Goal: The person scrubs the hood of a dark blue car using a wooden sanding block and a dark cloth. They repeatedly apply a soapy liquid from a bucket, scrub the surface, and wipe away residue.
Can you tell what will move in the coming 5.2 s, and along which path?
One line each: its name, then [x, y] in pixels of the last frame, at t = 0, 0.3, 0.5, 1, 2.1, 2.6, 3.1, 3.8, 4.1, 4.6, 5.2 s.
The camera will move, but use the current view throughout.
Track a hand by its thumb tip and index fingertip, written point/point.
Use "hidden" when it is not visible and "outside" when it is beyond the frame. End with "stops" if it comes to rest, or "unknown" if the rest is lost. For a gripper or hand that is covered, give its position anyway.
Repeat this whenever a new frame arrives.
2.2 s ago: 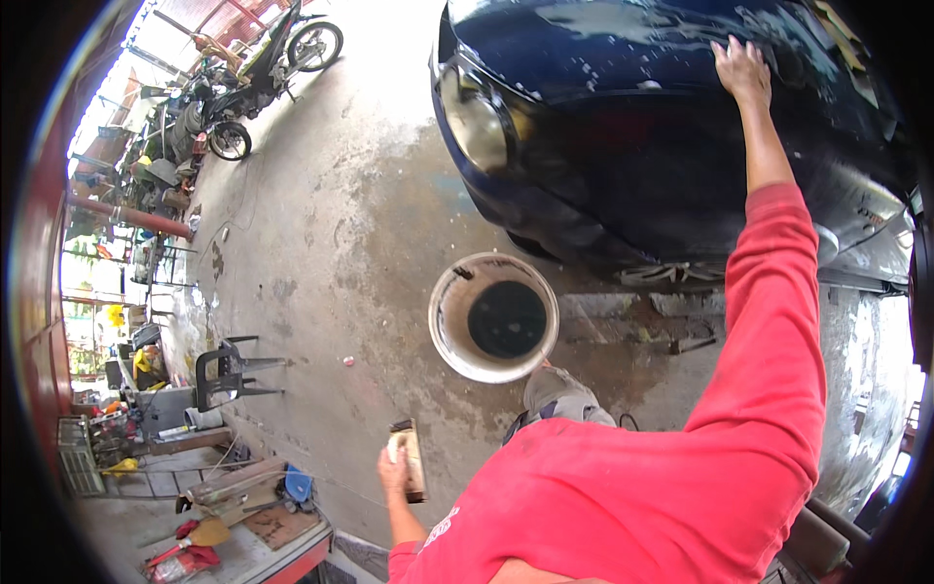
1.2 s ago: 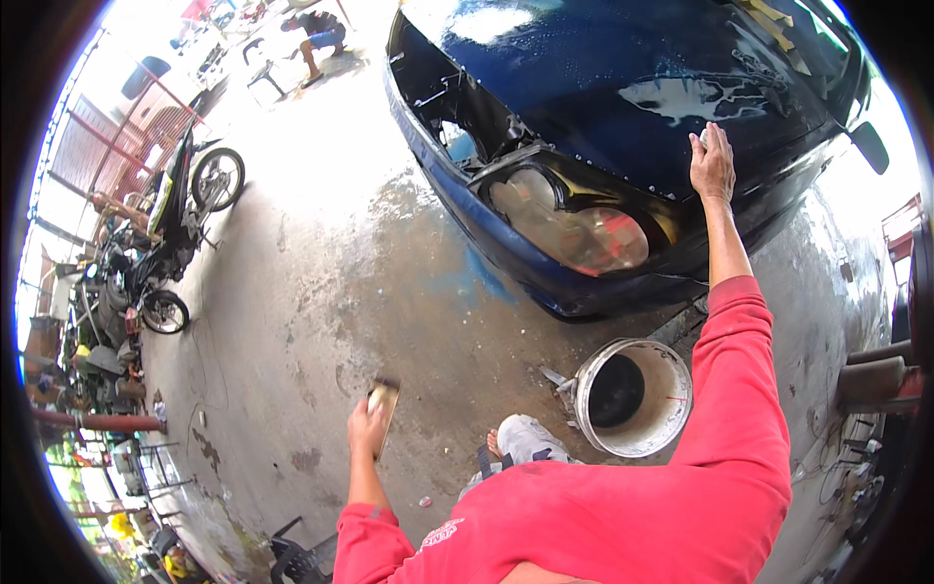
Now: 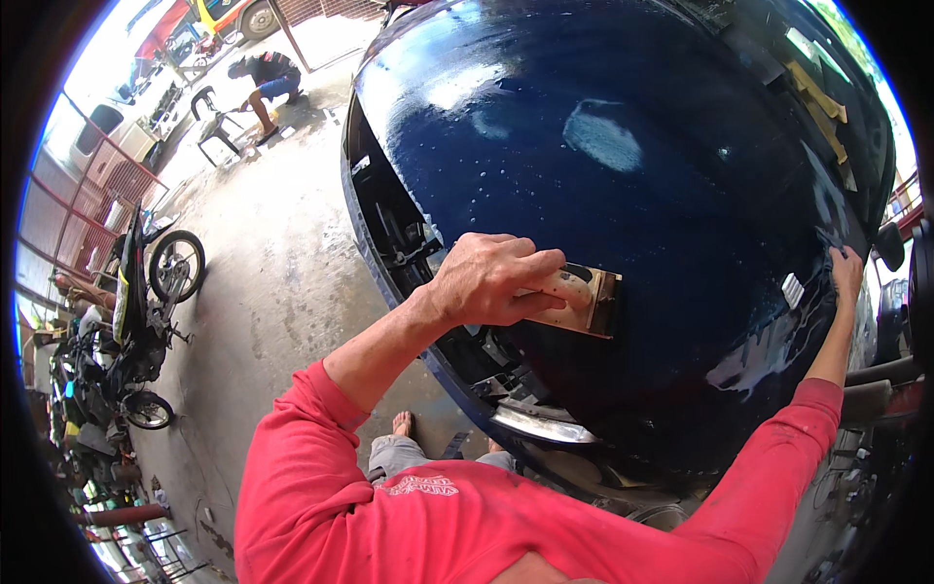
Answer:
wooden sanding block with handle: [552, 295] [477, 234] [364, 214] [361, 114] [582, 396] [518, 191] [402, 77] [435, 89] [681, 355] [587, 269] [700, 318]
dark gray cloth: hidden [727, 222] [693, 197] [488, 196] [664, 465] [664, 453] [703, 430] [698, 430] [694, 437] [684, 429] [684, 433]
left hand: [553, 300]/[556, 264] [494, 261]/[499, 230] [360, 229]/[363, 199] [347, 122]/[353, 102] [594, 419]/[592, 409] [526, 203]/[528, 177] [421, 58]/[427, 42] [447, 69]/[449, 58] [695, 385]/[708, 359] [586, 254]/[598, 234] [726, 331]/[732, 304]
right hand: [833, 247]/[843, 244] [734, 235]/[765, 185] [637, 169]/[679, 166] [452, 235]/[474, 221] [628, 448]/[672, 441] [665, 437]/[694, 437] [703, 412]/[723, 433] [703, 418]/[716, 433] [694, 430]/[718, 433] [678, 424]/[706, 428] [677, 424]/[704, 429]

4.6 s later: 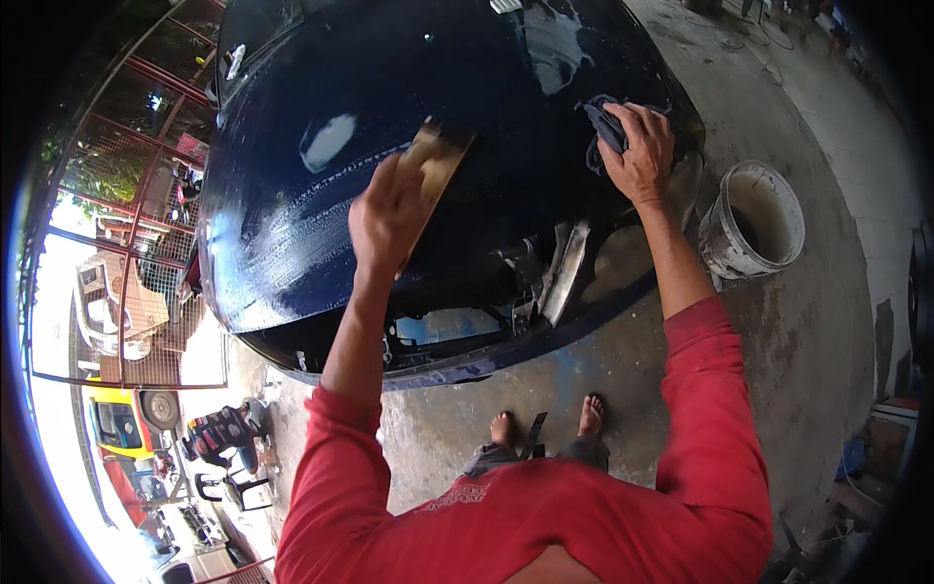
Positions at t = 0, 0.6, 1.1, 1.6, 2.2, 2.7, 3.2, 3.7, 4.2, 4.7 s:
wooden sanding block with handle: [423, 187] [489, 92] [272, 265] [224, 290] [227, 251] [230, 233] [225, 247] [218, 253] [217, 245] [247, 228]
dark gray cloth: [613, 131] [618, 132] [566, 87] [380, 146] [342, 143] [438, 146] [393, 144] [442, 169] [474, 172] [489, 168]
left hand: [408, 184]/[396, 168] [503, 69]/[485, 61] [270, 259]/[259, 252] [214, 283]/[218, 280] [241, 244]/[230, 220] [227, 226]/[228, 221] [224, 246]/[219, 240] [208, 245]/[214, 241] [209, 238]/[215, 231] [237, 225]/[243, 220]
right hand: [604, 136]/[609, 105] [605, 137]/[609, 107] [542, 68]/[557, 48] [370, 162]/[378, 120] [312, 171]/[326, 129] [418, 144]/[440, 125] [387, 160]/[396, 116] [431, 184]/[455, 145] [462, 175]/[488, 142] [476, 171]/[507, 139]

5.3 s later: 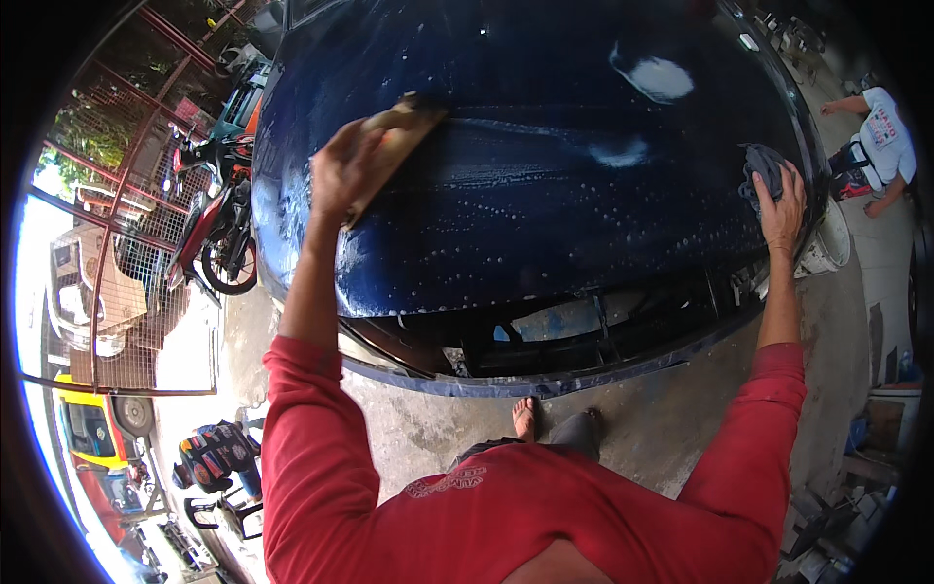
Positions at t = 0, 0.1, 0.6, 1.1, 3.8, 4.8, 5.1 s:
wooden sanding block with handle: [385, 153] [320, 183] [487, 158] [384, 157] [459, 127] [320, 185] [601, 122]
left hand: [380, 132]/[373, 121] [325, 152]/[319, 141] [495, 144]/[477, 125] [381, 144]/[371, 134] [459, 113]/[442, 111] [342, 146]/[334, 142] [616, 111]/[597, 95]

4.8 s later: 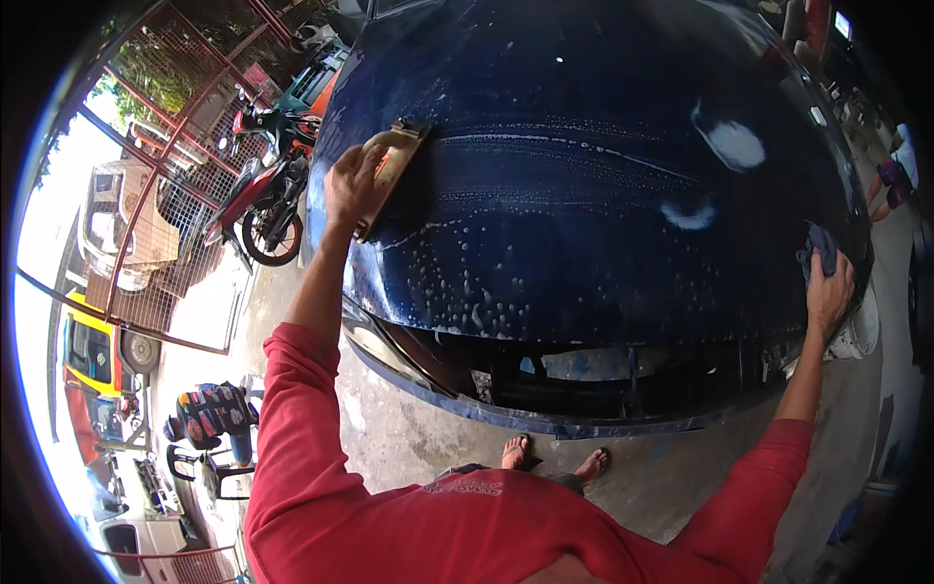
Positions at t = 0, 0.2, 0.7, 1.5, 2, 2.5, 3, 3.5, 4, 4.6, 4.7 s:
wooden sanding block with handle: [385, 175] [675, 173] [592, 174] [667, 162] [680, 170] [569, 170] [409, 207] [472, 211] [423, 273] [413, 239] [413, 136]
dark gray cloth: [819, 254] [823, 250] [821, 255] [823, 260] [822, 260] [818, 264] [818, 263] [821, 265] [821, 273] [826, 281] [829, 284]
left hand: [416, 142]/[407, 136] [692, 166]/[675, 144] [599, 146]/[575, 153] [682, 139]/[656, 131] [687, 151]/[689, 120] [583, 144]/[592, 118] [416, 170]/[426, 146] [476, 175]/[485, 151] [401, 260]/[400, 228] [397, 211]/[396, 182] [407, 112]/[405, 96]
right hand: [822, 251]/[840, 248] [823, 250]/[843, 246] [824, 255]/[843, 252] [824, 263]/[842, 258] [824, 259]/[843, 256] [819, 263]/[838, 261] [819, 263]/[839, 261] [824, 267]/[843, 266] [825, 275]/[844, 272] [829, 285]/[847, 282] [832, 286]/[849, 283]

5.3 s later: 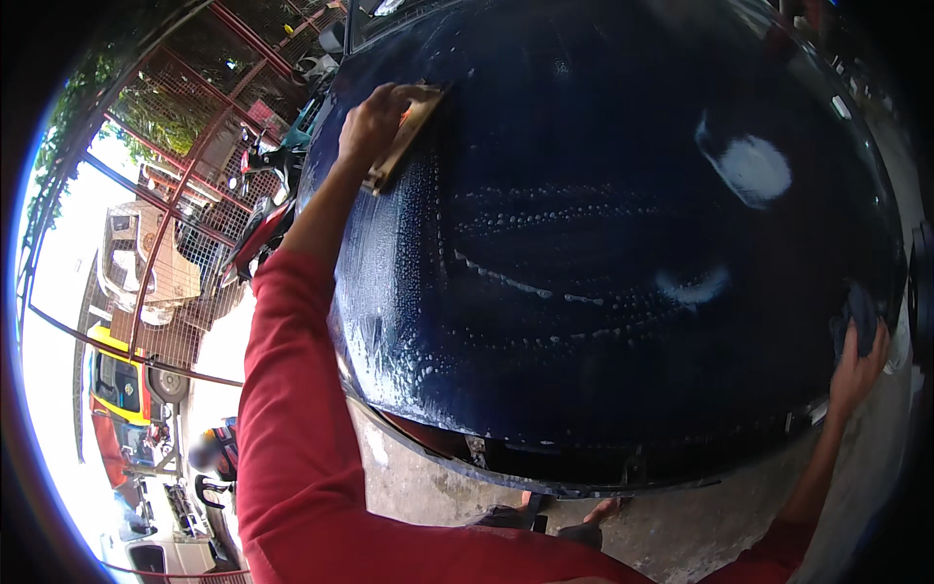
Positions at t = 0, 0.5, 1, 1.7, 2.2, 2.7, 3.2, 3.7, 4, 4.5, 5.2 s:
wooden sanding block with handle: [400, 137] [449, 121] [428, 210] [479, 285] [443, 259] [408, 251] stops
dark gray cloth: [857, 321] [853, 325] [853, 326] [549, 181] [785, 482] [849, 438] [895, 394] [847, 322] [874, 320] hidden [862, 191]
left hand: [401, 111]/[401, 97] [456, 93]/[452, 69] [429, 187]/[432, 154] [470, 279]/[459, 232] [440, 239]/[427, 208] [805, 443]/[816, 413] [896, 394]/[905, 372] [848, 336]/[849, 304] [828, 353]/[826, 342] unknown
right hand: [859, 322]/[879, 315] [855, 327]/[873, 319] [852, 326]/[872, 317] [562, 201]/[577, 171] [777, 485]/[786, 485] outside [864, 491]/[859, 478] [804, 557]/[793, 566] [807, 547]/[796, 555] unknown

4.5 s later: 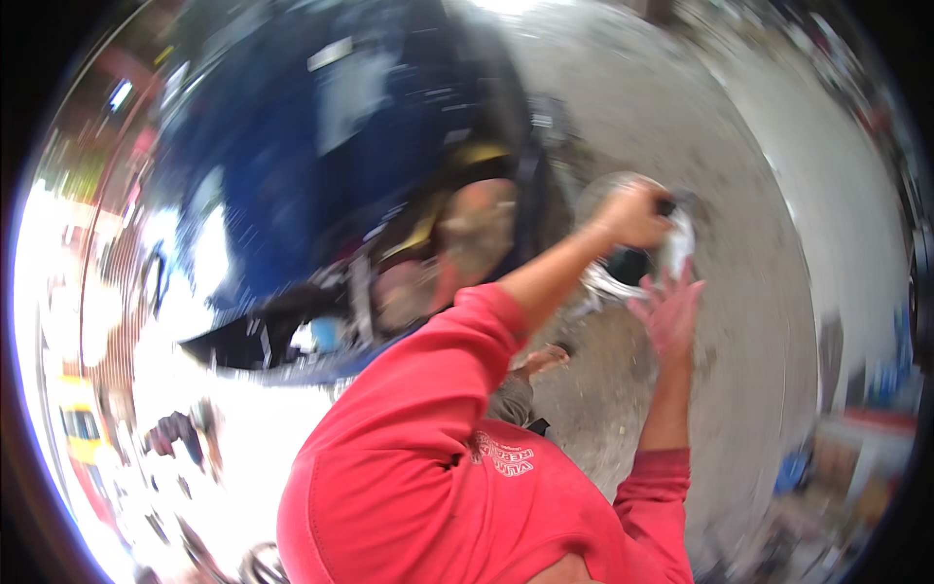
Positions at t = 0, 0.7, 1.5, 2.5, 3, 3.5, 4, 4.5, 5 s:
wooden sanding block with handle: [160, 264] [160, 264] [251, 441] [274, 508] [264, 498] [236, 478] [219, 438] [197, 384] [199, 374]
dark gray cloth: [670, 209] [334, 125] [175, 234] [277, 198] [211, 203] [167, 190] [156, 279] [165, 264] [158, 294]
left hand: [668, 237]/[665, 209] [164, 259]/[142, 256] [243, 445]/[246, 444] [268, 509]/[271, 509] [257, 496]/[262, 497] [231, 477]/[234, 477] [216, 433]/[218, 432] [190, 387]/[192, 385] [189, 372]/[193, 372]
right hand: [700, 284]/[676, 263] [297, 124]/[346, 72] [167, 232]/[168, 215] [252, 202]/[284, 161] [196, 207]/[211, 173] [161, 197]/[166, 174] [159, 290]/[154, 273] [160, 263]/[159, 239] [159, 298]/[154, 283]

